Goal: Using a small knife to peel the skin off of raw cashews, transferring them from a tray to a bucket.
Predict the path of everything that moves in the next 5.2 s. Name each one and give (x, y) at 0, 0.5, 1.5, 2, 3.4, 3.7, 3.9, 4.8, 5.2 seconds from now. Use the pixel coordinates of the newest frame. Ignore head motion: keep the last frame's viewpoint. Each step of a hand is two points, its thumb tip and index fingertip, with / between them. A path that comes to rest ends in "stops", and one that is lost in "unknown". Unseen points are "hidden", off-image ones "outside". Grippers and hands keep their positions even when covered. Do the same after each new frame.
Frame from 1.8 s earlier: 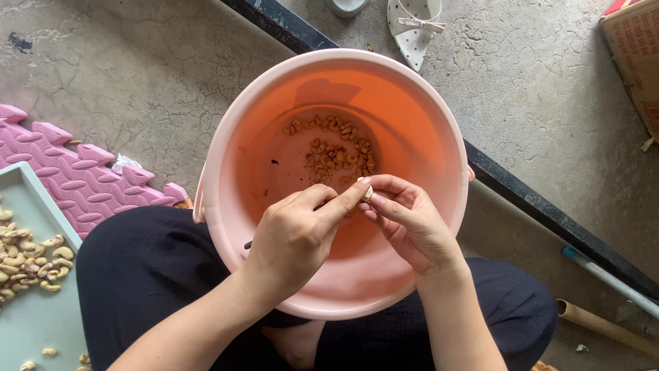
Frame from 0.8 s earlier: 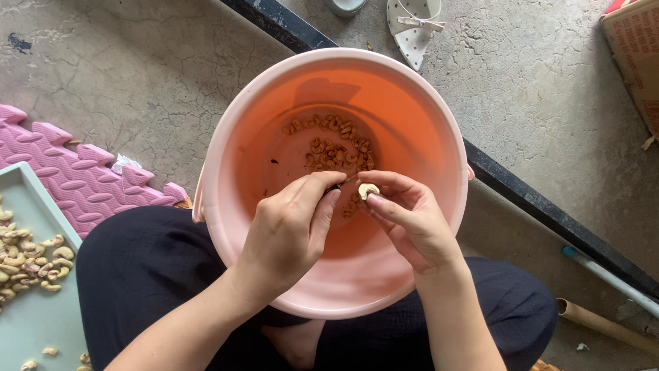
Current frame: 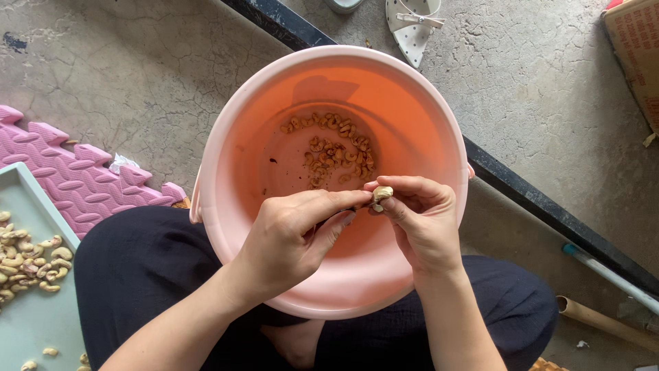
small black-handled knife: (324, 218) (318, 219) (307, 220) hidden hidden hidden hidden (308, 222) (310, 223)
left hand: (351, 216)/(368, 196) (347, 220)/(371, 199) (337, 213)/(371, 190) (346, 214)/(368, 186) (348, 212)/(368, 187) (348, 216)/(369, 191) (345, 215)/(369, 192) stops

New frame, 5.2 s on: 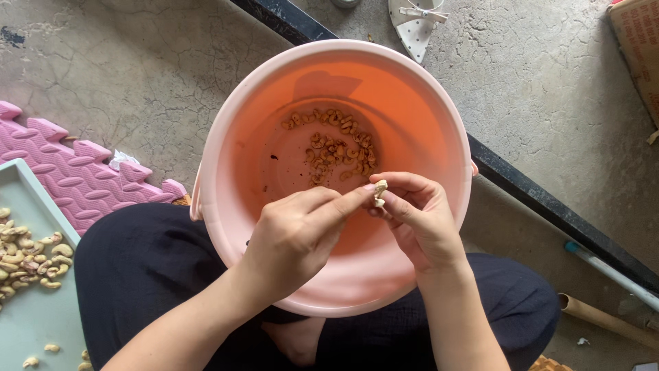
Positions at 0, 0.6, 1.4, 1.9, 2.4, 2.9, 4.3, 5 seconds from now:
small black-handled knife: (311, 221) (317, 210) (322, 214) (308, 209) (295, 204) (313, 207) (325, 150) (321, 200)
raw cashew: (379, 192) (377, 189) (376, 195) (365, 194) (351, 193) (352, 188) hidden hidden
raw cashew: hidden hidden hidden hidden hidden hidden (345, 175) (367, 179)
left hand: (344, 208)/(369, 185) (343, 204)/(351, 192) (352, 210)/(357, 198) (348, 201)/(333, 206) (346, 200)/(343, 202) (351, 197)/(349, 177) (335, 152)/(342, 135) (350, 195)/(359, 172)
right hand: (385, 200)/(375, 178) (380, 197)/(377, 176) (380, 200)/(374, 182) (363, 204)/(361, 182) (375, 190)/(371, 184) (358, 175)/(367, 164) (348, 175)/(343, 164) (377, 190)/(361, 179)

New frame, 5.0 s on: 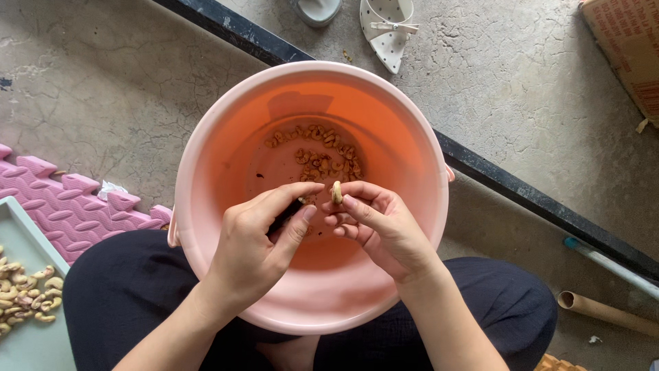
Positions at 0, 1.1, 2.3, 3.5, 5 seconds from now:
small black-handled knife: (284, 217) (282, 231) (278, 232) (277, 236) (295, 225)
raw cashew: (337, 193) (343, 206) (344, 209) (344, 208) (338, 210)
left hand: (312, 211)/(321, 188) (323, 224)/(336, 192) (318, 223)/(338, 196) (315, 225)/(335, 200) (315, 222)/(319, 209)
right hand: (346, 203)/(332, 193) (342, 221)/(336, 205) (342, 224)/(338, 214) (339, 224)/(340, 204) (337, 223)/(334, 198)

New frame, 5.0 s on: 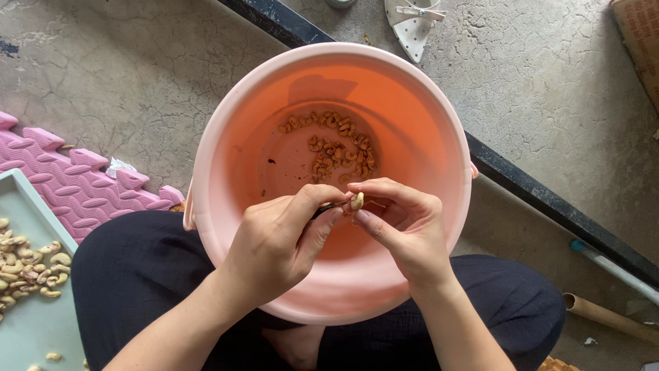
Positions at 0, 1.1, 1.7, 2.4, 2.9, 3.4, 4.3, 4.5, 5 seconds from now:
small black-handled knife: (314, 214) (295, 216) (303, 219) (300, 218) (301, 219) (301, 219) stops
raw cashew: (356, 201) (341, 213) (362, 199) (361, 202) (363, 204) (363, 204) (368, 212) stops
left hand: (335, 213)/(340, 199) (333, 210)/(323, 224) (336, 213)/(353, 178) (328, 211)/(354, 186) (326, 209)/(356, 186) (330, 213)/(358, 188) (338, 224)/(358, 201) stops
right hand: (355, 215)/(352, 189) (349, 221)/(338, 204) (374, 207)/(356, 180) (370, 212)/(357, 184) (371, 210)/(355, 185) (370, 210)/(354, 190) (374, 217)/(374, 197) stops

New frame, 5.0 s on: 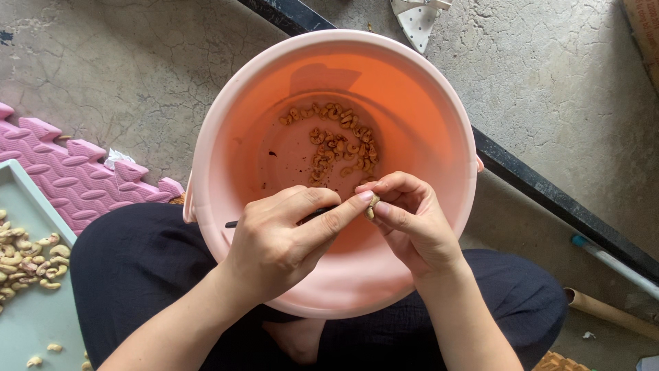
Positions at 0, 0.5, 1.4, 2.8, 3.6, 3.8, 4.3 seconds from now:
small black-handled knife: (304, 217) (304, 224) (313, 219) (44, 271) (307, 186) (299, 222) (297, 218)
raw cashew: (373, 206) (369, 210) (361, 210) hidden hidden hidden (49, 361)
raw cashew: hidden hidden hidden hidden (359, 174) (363, 175) (364, 191)
left hand: (340, 211)/(367, 194) (342, 206)/(358, 183) (345, 209)/(364, 194) (74, 254)/(85, 242) (321, 178)/(339, 164) (335, 203)/(349, 170) (343, 208)/(354, 182)
right hand: (377, 208)/(376, 191) (378, 213)/(378, 196) (368, 201)/(359, 213) (318, 133)/(318, 141) (371, 177)/(359, 163) (375, 179)/(362, 163) (369, 198)/(362, 177)

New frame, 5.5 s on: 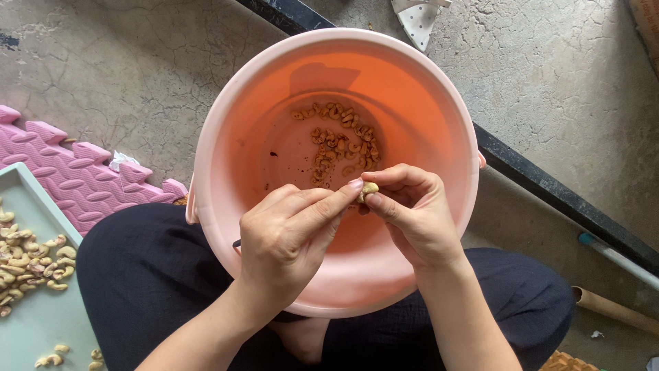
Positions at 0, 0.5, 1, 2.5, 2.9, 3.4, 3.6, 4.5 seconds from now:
small black-handled knife: (299, 221) (309, 210) (309, 214) (298, 218) stops
left hand: (344, 206)/(358, 182) (336, 194)/(342, 178) (348, 203)/(352, 179) (341, 202)/(355, 180) (341, 202)/(353, 180) (342, 205)/(356, 182) (342, 205)/(355, 181) (340, 200)/(354, 178)

